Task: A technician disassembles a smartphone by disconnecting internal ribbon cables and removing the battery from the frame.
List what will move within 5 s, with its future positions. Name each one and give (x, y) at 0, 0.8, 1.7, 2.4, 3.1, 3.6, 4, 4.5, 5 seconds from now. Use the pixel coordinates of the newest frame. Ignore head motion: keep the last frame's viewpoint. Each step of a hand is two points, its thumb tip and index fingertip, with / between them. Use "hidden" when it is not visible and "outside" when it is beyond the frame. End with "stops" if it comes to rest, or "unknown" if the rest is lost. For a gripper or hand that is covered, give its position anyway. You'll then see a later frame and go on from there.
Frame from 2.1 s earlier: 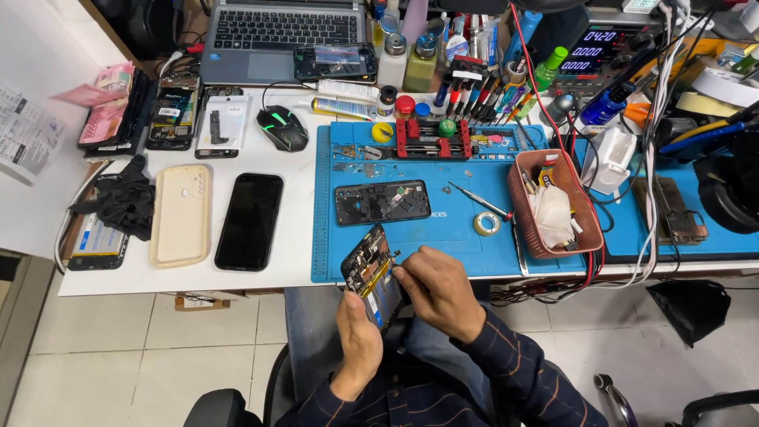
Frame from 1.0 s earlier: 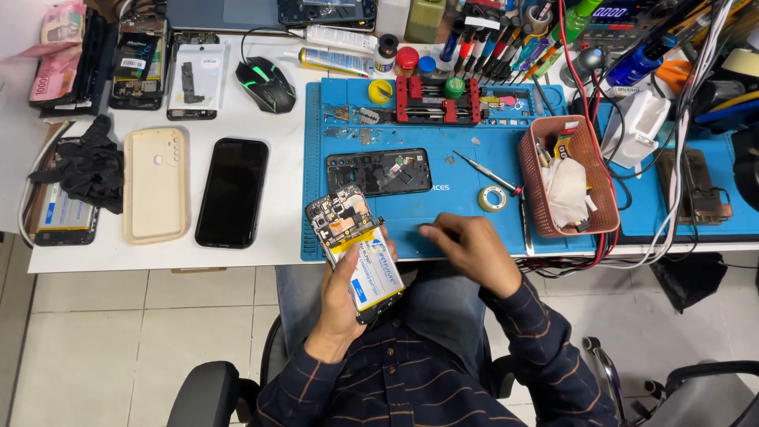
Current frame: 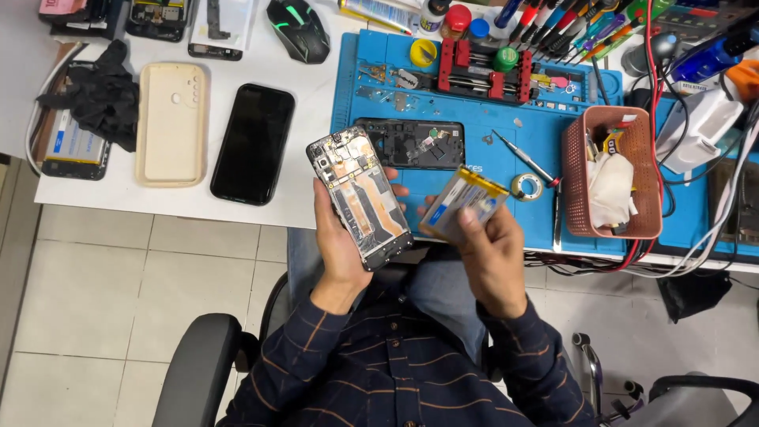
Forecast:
opened smartphone frame: (359, 198) (386, 207) stops
white battery with yellow edges: (464, 206) (477, 196) stops
flat pink pry tool: (556, 82) (556, 82) (592, 51) (549, 118) (485, 217) (463, 232) (464, 242) (477, 235) (421, 236)
left hand: (313, 181)/(372, 158) (382, 237)/(337, 176) (385, 232)/(342, 167) (407, 215)/(385, 164) (460, 241)/(449, 239) (448, 237)/(448, 232) (453, 243)/(452, 238) (446, 259)/(444, 243) (403, 257)/(402, 252)
right hand: (464, 209)/(458, 191) (574, 73)/(562, 72) (619, 74)/(594, 69) (558, 137)/(560, 123) (485, 222)/(505, 192) (462, 227)/(489, 197) (468, 233)/(500, 209) (486, 227)/(506, 200) (469, 218)/(501, 195)

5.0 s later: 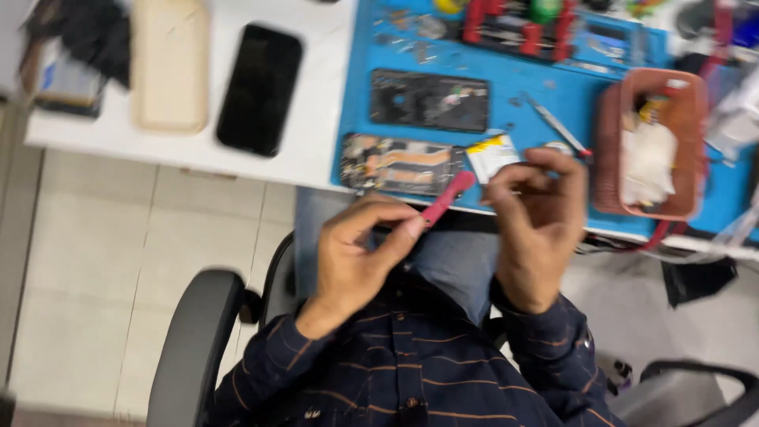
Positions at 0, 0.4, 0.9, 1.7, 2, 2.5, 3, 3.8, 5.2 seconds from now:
flat pink pry tool: (446, 199) (285, 215) (287, 209) hidden hidden hidden hidden hidden hidden
left hand: (419, 223)/(418, 217) (284, 233)/(286, 231) (288, 228)/(289, 222) (331, 188)/(337, 178) (313, 215)/(325, 215) (369, 228)/(310, 204) (355, 223)/(307, 204) (358, 222)/(313, 200) (359, 221)/(313, 197)
right hand: (495, 185)/(533, 161) (453, 224)/(454, 215) (441, 256)/(441, 249) (434, 271)/(430, 266) (429, 261)/(434, 269) (675, 61)/(665, 51) (595, 31)/(587, 7) (637, 39)/(638, 33) (618, 41)/(602, 29)

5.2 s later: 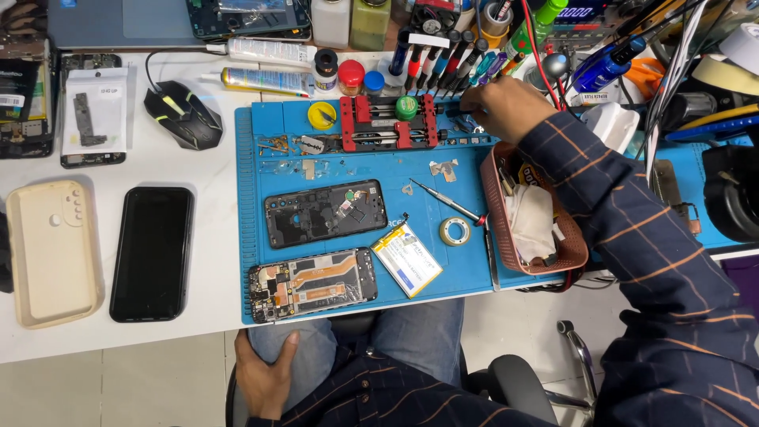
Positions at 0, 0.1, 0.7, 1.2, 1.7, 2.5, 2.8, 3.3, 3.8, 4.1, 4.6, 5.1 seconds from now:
flat black strip: hidden hidden hidden (474, 104) (469, 133) (565, 209) (544, 203) (417, 336) (325, 388) (277, 368) hidden hidden
left hand: (292, 334)/(243, 319) (293, 335)/(244, 319) (292, 335)/(243, 319) (293, 336)/(243, 318) (292, 337)/(240, 321) (288, 340)/(237, 323) (289, 341)/(238, 323) outside/(353, 373) (307, 388)/(306, 383) (266, 361)/(267, 357) (245, 194)/(244, 193) (268, 238)/(262, 228)
right hand: (476, 115)/(461, 106) (477, 111)/(466, 106) (477, 105)/(488, 116) (481, 100)/(482, 107) (472, 138)/(475, 142) (576, 226)/(590, 229) (553, 216)/(558, 211) (423, 340)/(427, 348) (353, 403)/(350, 386) (346, 409)/(355, 412) (365, 380)/(372, 391) (449, 246)/(478, 266)

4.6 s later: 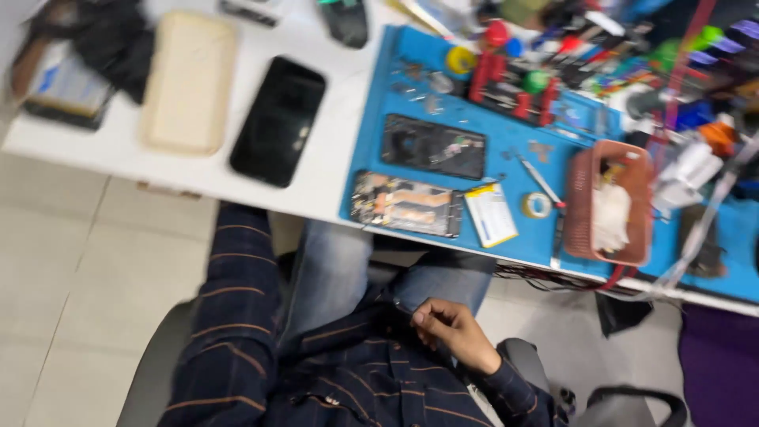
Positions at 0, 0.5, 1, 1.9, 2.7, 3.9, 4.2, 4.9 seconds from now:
left hand: (320, 120)/(315, 120) (333, 167)/(327, 157) (314, 218)/(298, 198) (324, 220)/(309, 202) (325, 220)/(314, 202) (323, 218)/(315, 198) (318, 221)/(310, 201) (317, 222)/(309, 199)
right hand: (416, 314)/(418, 326) (571, 205)/(590, 231) (573, 109)/(570, 97) (584, 108)/(594, 115) (568, 115)/(569, 115) (597, 109)/(592, 112) (593, 113)/(584, 107) (558, 116)/(558, 109)

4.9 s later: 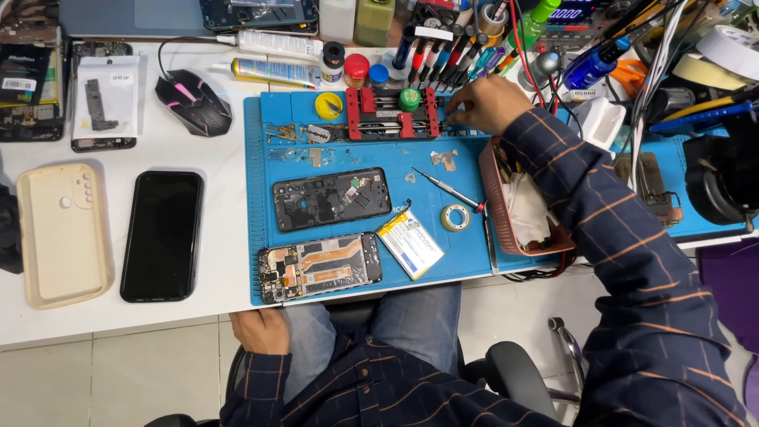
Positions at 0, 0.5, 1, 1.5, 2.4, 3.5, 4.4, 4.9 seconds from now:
small metal shield plates: (444, 159) (444, 159) (444, 159) (444, 159) (447, 153) (462, 114) hidden hidden
left hand: (257, 300)/(242, 279) (254, 300)/(242, 280) (254, 298)/(241, 280) (255, 299)/(241, 279) (253, 299)/(237, 280) (254, 296)/(240, 281) (243, 379)/(237, 358) (309, 421)/(357, 367)
right hand: (447, 122)/(445, 115) (439, 111)/(443, 100) (472, 101)/(464, 105) (458, 117)/(461, 114) (455, 164)/(451, 154) (466, 116)/(458, 115) (394, 392)/(387, 356) outside/(323, 411)

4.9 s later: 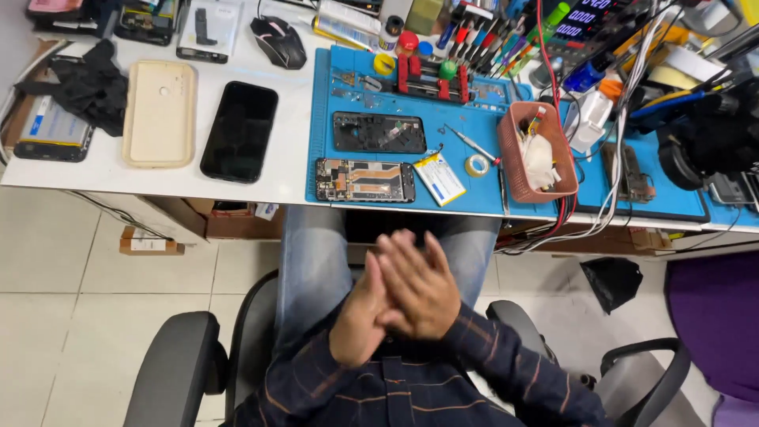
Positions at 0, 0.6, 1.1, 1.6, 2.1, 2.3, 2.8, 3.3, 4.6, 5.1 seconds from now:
left hand: (369, 261)/(406, 237) (317, 235)/(321, 238) (302, 242)/(300, 246) (307, 239)/(304, 243) (308, 240)/(303, 244) (308, 240)/(304, 243) (309, 239)/(305, 243) stops
right hand: (379, 326)/(378, 260) (513, 91)/(495, 94) (513, 87)/(502, 84) (501, 99)/(492, 89) (507, 100)/(499, 88) (513, 94)/(504, 91) (506, 102)/(502, 98) (508, 105)/(503, 102) (501, 87)/(491, 87) (497, 95)/(497, 96)

